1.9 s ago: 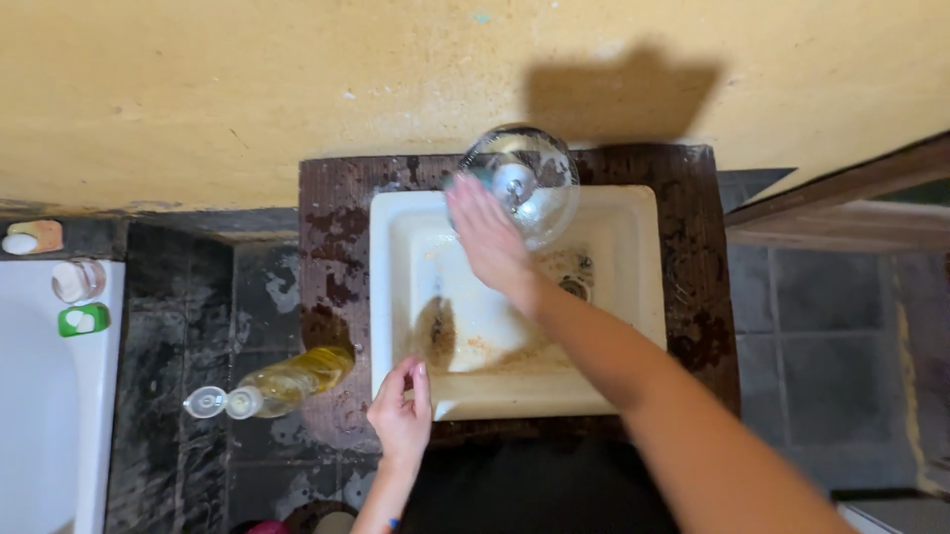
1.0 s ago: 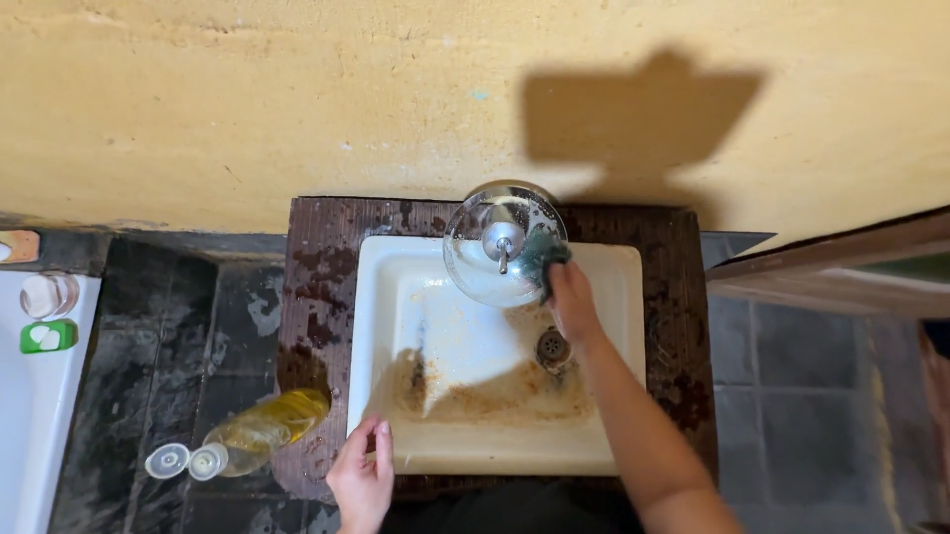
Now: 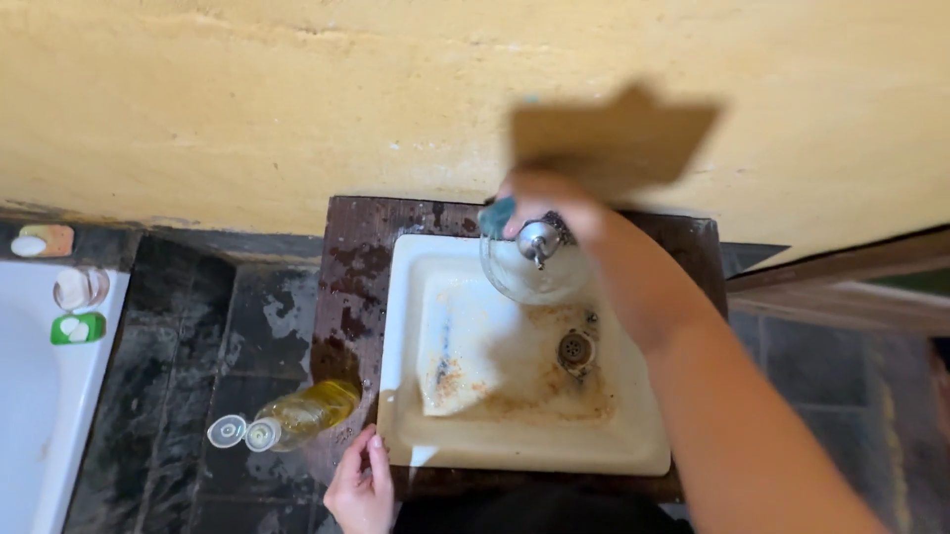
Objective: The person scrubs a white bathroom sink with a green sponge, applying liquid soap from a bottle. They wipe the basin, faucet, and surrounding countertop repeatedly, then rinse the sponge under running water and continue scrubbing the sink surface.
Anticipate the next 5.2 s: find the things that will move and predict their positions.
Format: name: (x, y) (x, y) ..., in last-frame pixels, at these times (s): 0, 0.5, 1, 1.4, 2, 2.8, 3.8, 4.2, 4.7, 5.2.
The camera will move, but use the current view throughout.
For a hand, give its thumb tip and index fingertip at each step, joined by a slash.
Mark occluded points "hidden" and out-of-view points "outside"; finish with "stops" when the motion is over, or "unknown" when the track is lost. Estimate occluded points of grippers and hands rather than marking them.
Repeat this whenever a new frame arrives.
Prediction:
green sponge: (496, 218) (568, 266) (507, 355) (563, 343) (488, 380) (457, 398) (499, 339) (538, 305) (535, 292) (531, 292)
left hand: (374, 437)/(368, 427) (359, 458)/(356, 445) (411, 424)/(409, 414) (450, 390)/(440, 381) (443, 397)/(433, 395) (425, 398)/(425, 404) (447, 421)/(431, 413) (477, 429)/(438, 453) (472, 426)/(435, 451) (468, 432)/(435, 454)
right hand: (512, 237)/(504, 219) (557, 263)/(549, 269) (494, 366)/(504, 347) (553, 359)/(560, 333) (501, 384)/(472, 377) (480, 410)/(459, 407) (510, 363)/(488, 351) (551, 339)/(524, 305) (558, 334)/(521, 295) (558, 332)/(519, 295)

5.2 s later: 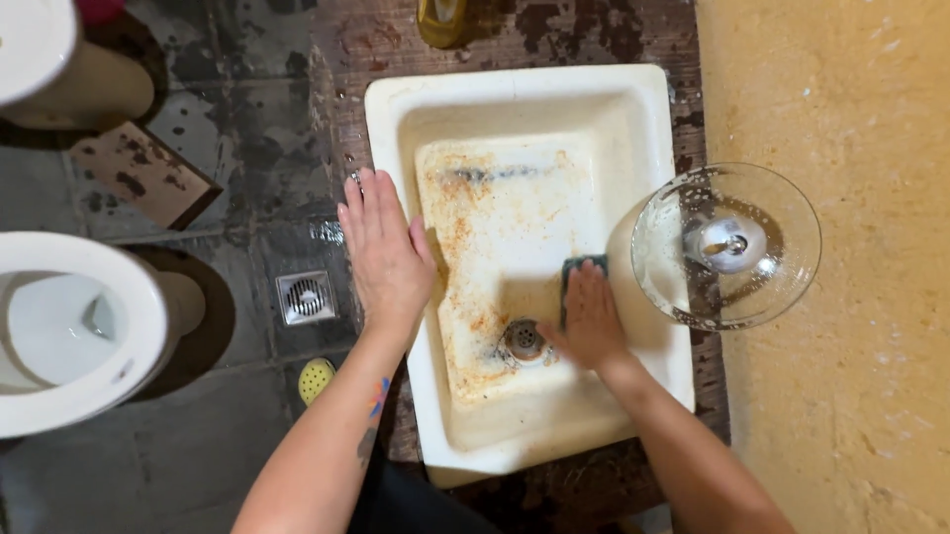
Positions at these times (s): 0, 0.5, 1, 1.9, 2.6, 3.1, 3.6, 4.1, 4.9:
green sponge: (582, 277) (501, 158) (575, 161) (452, 311) (445, 406) (385, 131) (395, 255) (421, 391) (542, 440)
left hand: (416, 222)/(384, 175) (397, 228)/(390, 184) (394, 225)/(388, 177) (391, 222)/(392, 185) (375, 220)/(374, 193) (232, 338)/(220, 309) (176, 344)/(172, 316) (391, 233)/(356, 186) (408, 217)/(377, 188)
right hand: (536, 321)/(573, 264) (490, 201)/(489, 166) (537, 196)/(547, 158) (463, 319)/(442, 281) (421, 419)/(446, 359) (354, 136)/(390, 152) (359, 255)/(385, 269) (406, 396)/(437, 359) (561, 433)/(547, 439)

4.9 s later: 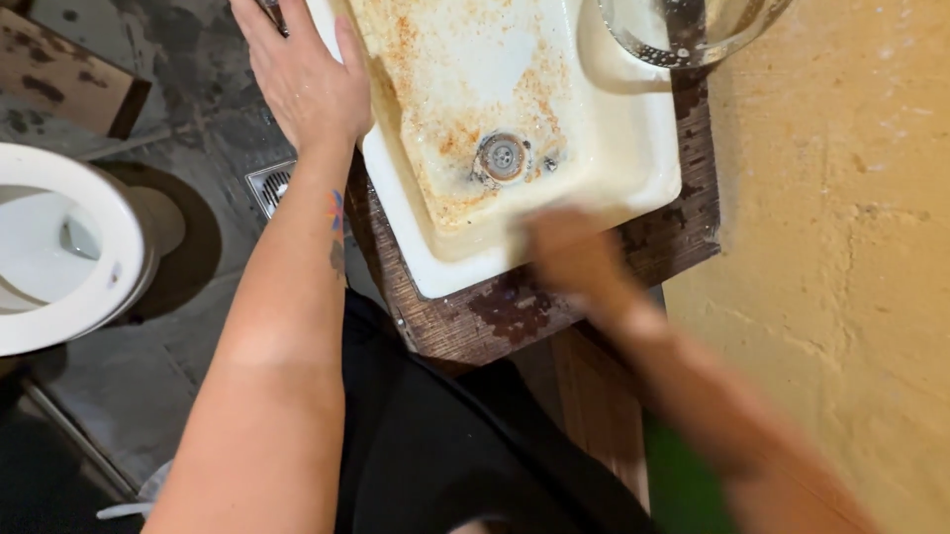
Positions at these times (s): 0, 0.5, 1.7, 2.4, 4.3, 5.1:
green sponge: (528, 240) (570, 194) (444, 267) (442, 244) (601, 75) outside
right hand: (546, 229)/(534, 240) (567, 218)/(545, 203) (424, 307)/(415, 236) (411, 313)/(426, 225) (597, 103)/(602, 41) outside

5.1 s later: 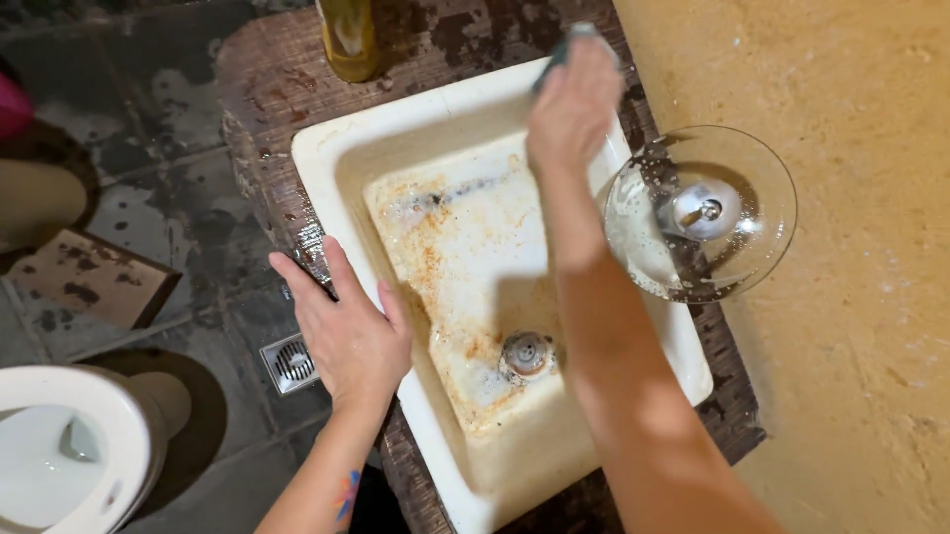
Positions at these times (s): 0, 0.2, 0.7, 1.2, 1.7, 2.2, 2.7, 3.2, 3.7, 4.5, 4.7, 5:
green sponge: (564, 56) (481, 80) (563, 65) (550, 58) (578, 56) (516, 51) (502, 58) (406, 90) (271, 166) (397, 384) (465, 513) (459, 482)
left hand: (377, 284)/(321, 240) (378, 283)/(324, 242) (377, 282)/(320, 242) (382, 282)/(326, 240) (380, 286)/(322, 242) (381, 279)/(318, 244) (387, 275)/(324, 243) (387, 277)/(324, 244) (390, 278)/(305, 247) (285, 306)/(252, 277) (312, 365)/(277, 318) (447, 365)/(430, 325)
right hand: (553, 76)/(546, 47) (498, 82)/(494, 58) (566, 72)/(572, 48) (545, 70)/(567, 37) (545, 70)/(571, 45) (495, 72)/(474, 50) (493, 99)/(491, 66) (424, 118)/(410, 93) (299, 179)/(285, 167) (411, 420)/(386, 404) outside/(460, 518) (447, 503)/(449, 454)

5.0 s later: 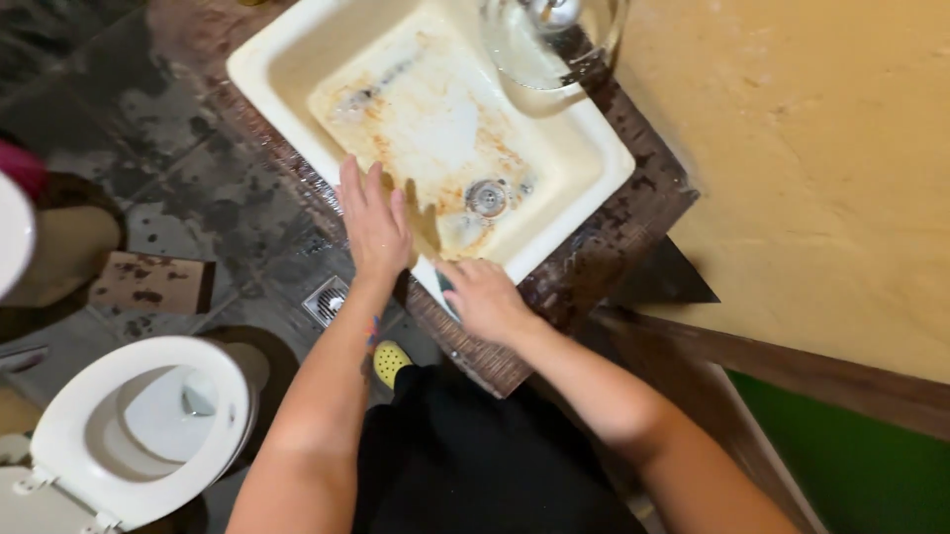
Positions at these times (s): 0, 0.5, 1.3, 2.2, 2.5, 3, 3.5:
green sponge: (444, 280) (475, 262) (520, 236) (587, 165) (612, 138) (625, 156) (596, 180)
right hand: (439, 295)/(430, 264) (529, 250)/(528, 238) (525, 249)/(511, 226) (541, 99)/(594, 61) (577, 141)/(628, 110) (587, 168)/(642, 149) (584, 186)/(630, 164)

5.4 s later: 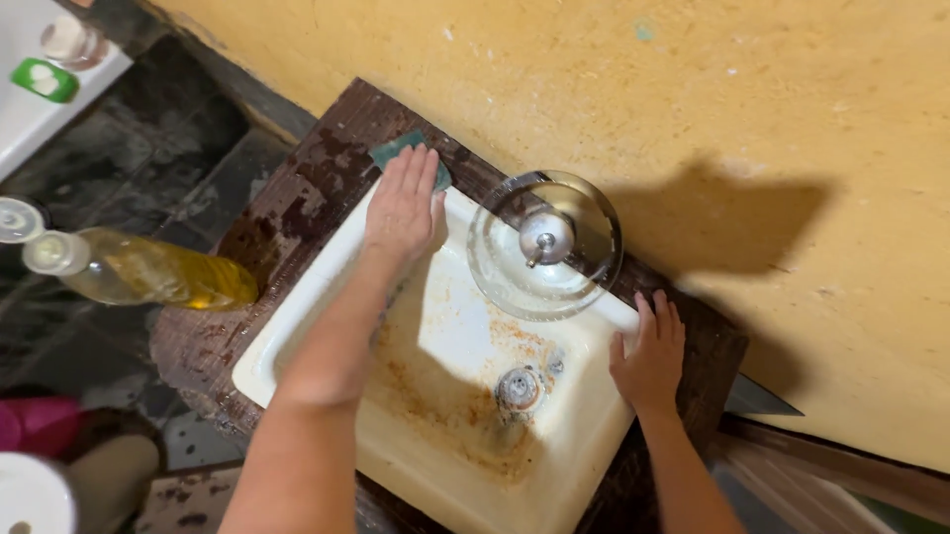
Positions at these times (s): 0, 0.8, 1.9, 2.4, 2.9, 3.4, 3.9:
green sponge: (408, 159) (470, 208) (465, 192) (553, 261) (613, 277) (654, 298) (605, 463)
left hand: (449, 195)/(443, 156) (446, 197)/(447, 167) (472, 206)/(476, 181) (575, 297)/(579, 288) (630, 302)/(627, 289) (673, 346)/(682, 323) (609, 522)/(616, 489)
right hand: (619, 334)/(640, 293) (617, 333)/(639, 291) (616, 329)/(642, 285) (614, 328)/(641, 284) (653, 321)/(665, 291) (704, 331)/(709, 306) (664, 459)/(644, 438)

